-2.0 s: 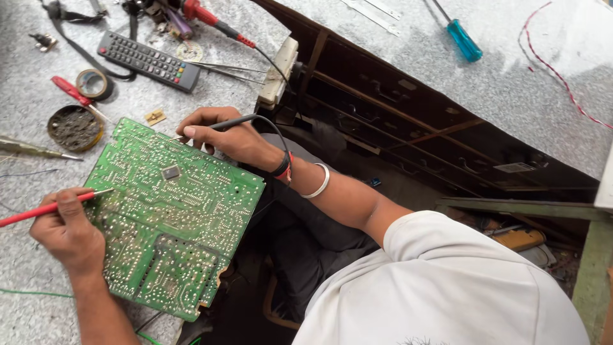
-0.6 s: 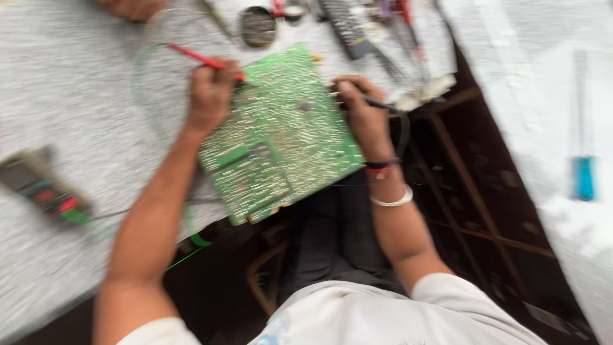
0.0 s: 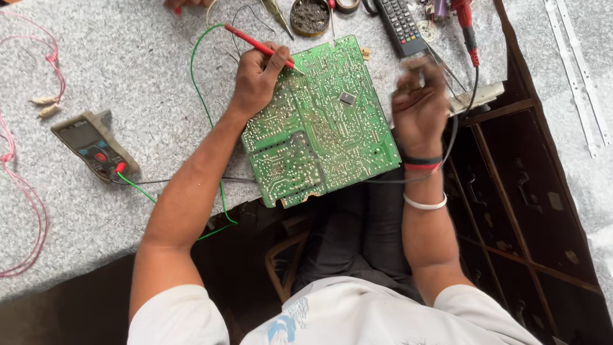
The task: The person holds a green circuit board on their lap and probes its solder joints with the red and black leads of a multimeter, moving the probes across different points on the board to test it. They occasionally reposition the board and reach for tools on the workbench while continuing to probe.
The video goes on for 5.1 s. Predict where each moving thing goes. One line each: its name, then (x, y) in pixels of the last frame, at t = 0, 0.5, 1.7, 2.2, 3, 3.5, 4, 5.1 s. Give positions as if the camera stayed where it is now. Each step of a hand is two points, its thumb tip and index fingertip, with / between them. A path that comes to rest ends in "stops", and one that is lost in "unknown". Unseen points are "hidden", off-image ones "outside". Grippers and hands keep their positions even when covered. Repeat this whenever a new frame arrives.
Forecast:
red multimeter probe: (262, 48) (261, 49) (267, 50) (269, 52) (283, 64) (291, 75) (257, 55) (245, 54)
black multimeter probe: (428, 65) (449, 70) (410, 98) (410, 98) (416, 100) (417, 108) (408, 109) (394, 109)
left hand: (285, 51)/(289, 66) (284, 50)/(288, 64) (291, 57)/(292, 69) (293, 59)/(293, 69) (287, 64)/(288, 72) (283, 67)/(288, 78) (283, 63)/(282, 71) (271, 62)/(269, 67)
right hand: (442, 68)/(422, 64) (477, 73)/(466, 66) (386, 82)/(383, 76) (384, 85)/(384, 74) (391, 87)/(389, 80) (391, 94)/(385, 93) (379, 96)/(377, 91) (367, 96)/(362, 91)

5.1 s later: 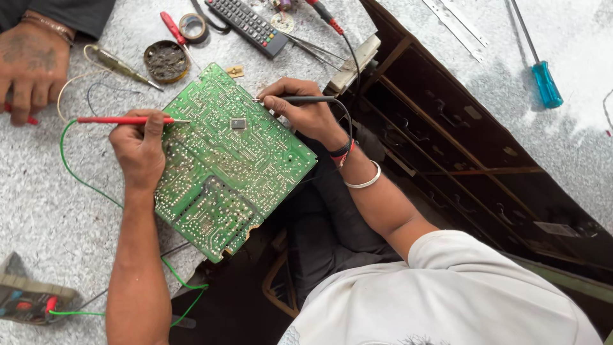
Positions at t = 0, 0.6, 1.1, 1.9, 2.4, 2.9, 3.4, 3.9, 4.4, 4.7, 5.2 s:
red multimeter probe: (129, 120) (118, 125) (118, 126) (132, 119) (138, 117) (139, 114) stops
black multimeter probe: (297, 100) (289, 103) (289, 102) (329, 76) (316, 84) (317, 85) (320, 81) (314, 82) stops
left hand: (159, 114)/(162, 118) (147, 118)/(152, 124) (147, 119)/(152, 126) (160, 113)/(164, 118) (163, 111)/(171, 117) (167, 108)/(173, 116) stops
right hand: (265, 101)/(260, 98) (257, 106)/(254, 103) (258, 107)/(253, 102) (322, 55)/(302, 86) (298, 70)/(293, 106) (300, 68)/(293, 104) (311, 61)/(303, 96) (298, 65)/(292, 102) stops

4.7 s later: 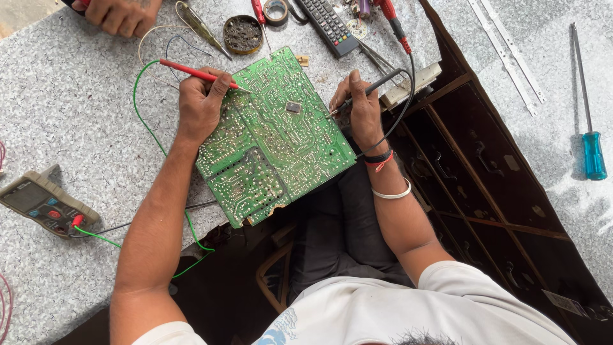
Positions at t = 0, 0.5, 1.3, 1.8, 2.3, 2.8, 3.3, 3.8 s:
red multimeter probe: (202, 75) (201, 75) (185, 80) (179, 79) (181, 80) (189, 79) (199, 76) (184, 77)
black multimeter probe: (366, 92) (366, 92) (351, 97) (349, 96) (347, 98) (351, 98) (358, 95) (364, 90)
left hand: (228, 77)/(231, 85) (227, 76)/(230, 85) (210, 82)/(211, 87) (204, 82)/(206, 88) (206, 81)/(207, 86) (214, 81)/(215, 86) (223, 79)/(226, 86) (215, 72)/(211, 65)
right hand: (358, 73)/(340, 106) (355, 75)/(337, 106) (340, 80)/(323, 110) (337, 80)/(319, 109) (337, 81)/(320, 110) (344, 80)/(326, 108) (348, 76)/(332, 106) (346, 79)/(339, 93)

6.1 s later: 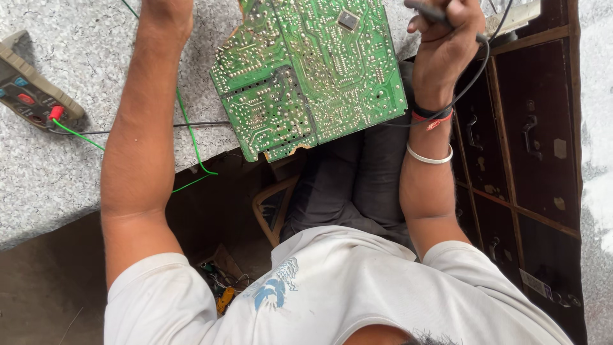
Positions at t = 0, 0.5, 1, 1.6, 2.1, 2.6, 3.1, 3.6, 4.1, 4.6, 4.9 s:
black multimeter probe: (431, 13) (442, 16) outside outside outside outside (394, 24) (394, 29) stops
right hand: (459, 8)/(434, 8) outside outside outside outside (408, 5)/outside (393, 25)/(384, 17) (395, 31)/(382, 27) (402, 36)/(387, 32) stops

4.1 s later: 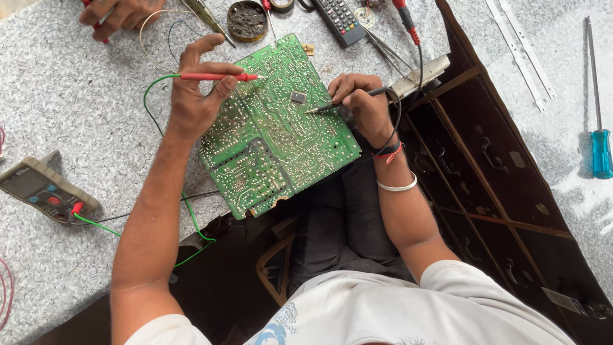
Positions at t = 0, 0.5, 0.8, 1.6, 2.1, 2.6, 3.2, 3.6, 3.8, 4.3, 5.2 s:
red multimeter probe: (222, 77) (225, 82) (224, 84) (219, 82) (218, 82) (216, 82) (209, 84) (196, 87) (196, 87) (196, 85) (204, 85)
black multimeter probe: (348, 101) (347, 101) (347, 101) (345, 101) (361, 103) (361, 105) (359, 111) (346, 112) (342, 110) (343, 107) (347, 108)
left hand: (239, 82)/(239, 73) (246, 88)/(241, 75) (244, 85)/(241, 78) (238, 80)/(235, 73) (237, 81)/(235, 74) (236, 79)/(234, 74) (230, 81)/(228, 74) (217, 86)/(215, 80) (216, 87)/(213, 79) (217, 85)/(213, 77) (222, 83)/(220, 74)
right hand: (351, 103)/(340, 103) (353, 102)/(340, 103) (352, 102)/(340, 102) (350, 102)/(337, 102) (358, 104)/(358, 107) (366, 106)/(354, 111) (360, 105)/(354, 115) (346, 111)/(337, 117) (343, 112)/(337, 117) (340, 109)/(333, 114) (348, 105)/(339, 111)

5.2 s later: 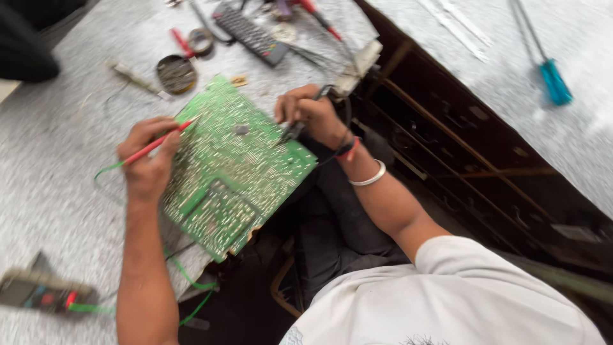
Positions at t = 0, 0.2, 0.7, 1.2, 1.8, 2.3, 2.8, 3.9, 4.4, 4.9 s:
right hand: (301, 114)/(296, 122) (304, 112)/(299, 120) (310, 109)/(304, 117) stops

